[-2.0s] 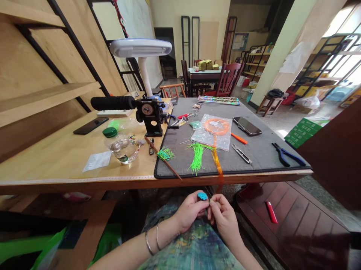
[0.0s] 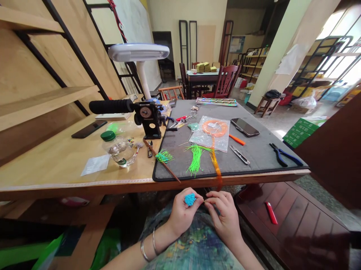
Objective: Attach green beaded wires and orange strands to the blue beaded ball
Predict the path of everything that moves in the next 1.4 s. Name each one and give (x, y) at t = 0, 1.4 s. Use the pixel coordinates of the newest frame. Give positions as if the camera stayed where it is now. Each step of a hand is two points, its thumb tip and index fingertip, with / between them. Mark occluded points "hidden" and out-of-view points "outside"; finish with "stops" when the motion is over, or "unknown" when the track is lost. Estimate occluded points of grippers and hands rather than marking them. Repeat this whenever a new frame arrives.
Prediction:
blue beaded ball: (190, 200) (180, 197)
left hand: (202, 197)/(201, 204) (194, 193)/(192, 200)
right hand: (209, 202)/(205, 204) (216, 198)/(213, 197)

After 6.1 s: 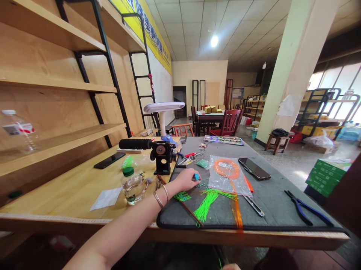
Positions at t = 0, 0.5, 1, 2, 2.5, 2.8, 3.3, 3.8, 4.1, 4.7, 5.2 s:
blue beaded ball: (197, 177) (199, 179) (201, 177) (191, 258) (193, 259) stops
single green wire strand: hidden hidden (220, 265) outside outside outside outside outside outside stops
left hand: (198, 182)/(200, 181) (201, 185)/(199, 184) (201, 182)/(201, 183) (206, 264)/outside (208, 263)/outside (209, 265)/outside (210, 266)/outside (212, 265)/outside (211, 266)/outside stops

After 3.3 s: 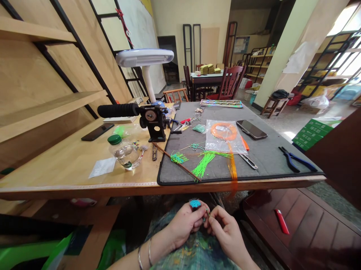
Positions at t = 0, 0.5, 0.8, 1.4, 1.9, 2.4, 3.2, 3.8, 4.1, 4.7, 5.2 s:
right hand: (208, 216)/(210, 226) (211, 215)/(213, 224) (212, 213)/(213, 221) (212, 213)/(212, 220) (212, 212)/(212, 219) (212, 211)/(212, 218) (211, 215)/(212, 223) (211, 214)/(212, 222) (210, 213)/(211, 221) (210, 212)/(209, 218) (217, 213)/(214, 207)

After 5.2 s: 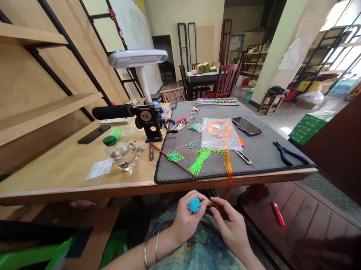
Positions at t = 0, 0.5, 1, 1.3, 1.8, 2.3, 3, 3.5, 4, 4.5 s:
blue beaded ball: (194, 205) (205, 203) (210, 202) (204, 196) stops
single green wire strand: (210, 205) (224, 201) (229, 200) (221, 208) (219, 207) (220, 207) (220, 208) (221, 208) stops
left hand: (207, 201)/(208, 206) (218, 203)/(221, 202) (223, 206)/(222, 208) (221, 202)/(217, 203) (220, 201)/(218, 203) (222, 203)/(218, 204) (222, 202)/(218, 204) (222, 204)/(219, 205) stops
right hand: (214, 209)/(211, 202) (228, 203)/(227, 209) (235, 203)/(233, 209) (226, 209)/(224, 215) (222, 209)/(220, 213) (222, 209)/(221, 214) (223, 210)/(222, 215) (222, 209)/(222, 214) (223, 207)/(223, 213) (222, 206)/(222, 211)

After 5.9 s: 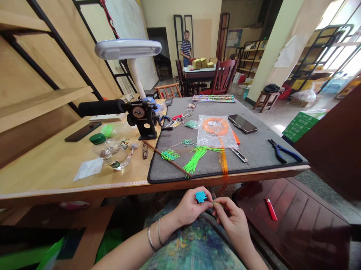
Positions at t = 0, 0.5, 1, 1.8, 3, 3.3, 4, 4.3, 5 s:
blue beaded ball: (200, 197) (198, 192) (195, 213) (197, 196) (197, 209) (192, 199) (198, 200) (197, 200) (211, 221)
single green wire strand: (214, 204) (215, 200) (215, 197) (214, 197) (211, 197) (210, 197) (219, 202) (218, 199) (220, 204)
left hand: (216, 205)/(212, 204) (212, 196)/(208, 197) (206, 204)/(208, 198) (213, 199)/(209, 193) (206, 204)/(207, 205) (207, 198)/(206, 200) (211, 201)/(211, 203) (210, 200)/(212, 203) (217, 215)/(220, 211)
right hand: (214, 204)/(212, 207) (219, 202)/(219, 206) (223, 198)/(223, 205) (216, 204)/(215, 197) (217, 208)/(209, 193) (214, 202)/(209, 192) (228, 207)/(226, 210) (225, 205)/(223, 208) (220, 207)/(213, 213)

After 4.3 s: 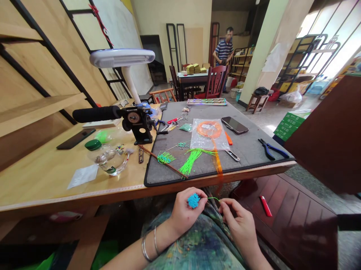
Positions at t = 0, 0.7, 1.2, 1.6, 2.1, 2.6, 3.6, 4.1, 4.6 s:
blue beaded ball: (193, 200) (208, 220) (200, 200) (200, 198) (198, 198) (191, 196) (192, 195) (192, 195) (190, 192)
single green wire strand: (213, 198) (216, 202) (212, 204) (212, 205) (212, 203) (207, 201) (207, 201) (208, 201) (205, 196)
left hand: (206, 199)/(207, 202) (212, 213)/(215, 209) (211, 202)/(210, 207) (213, 201)/(210, 205) (211, 198)/(208, 205) (204, 195)/(202, 200) unknown
right hand: (220, 203)/(218, 206) (215, 205)/(209, 212) (215, 205)/(214, 203) (212, 206)/(214, 213) (217, 200)/(217, 205) (277, 163)/(275, 163) (269, 168)/(268, 168) (228, 136)/(230, 134) unknown

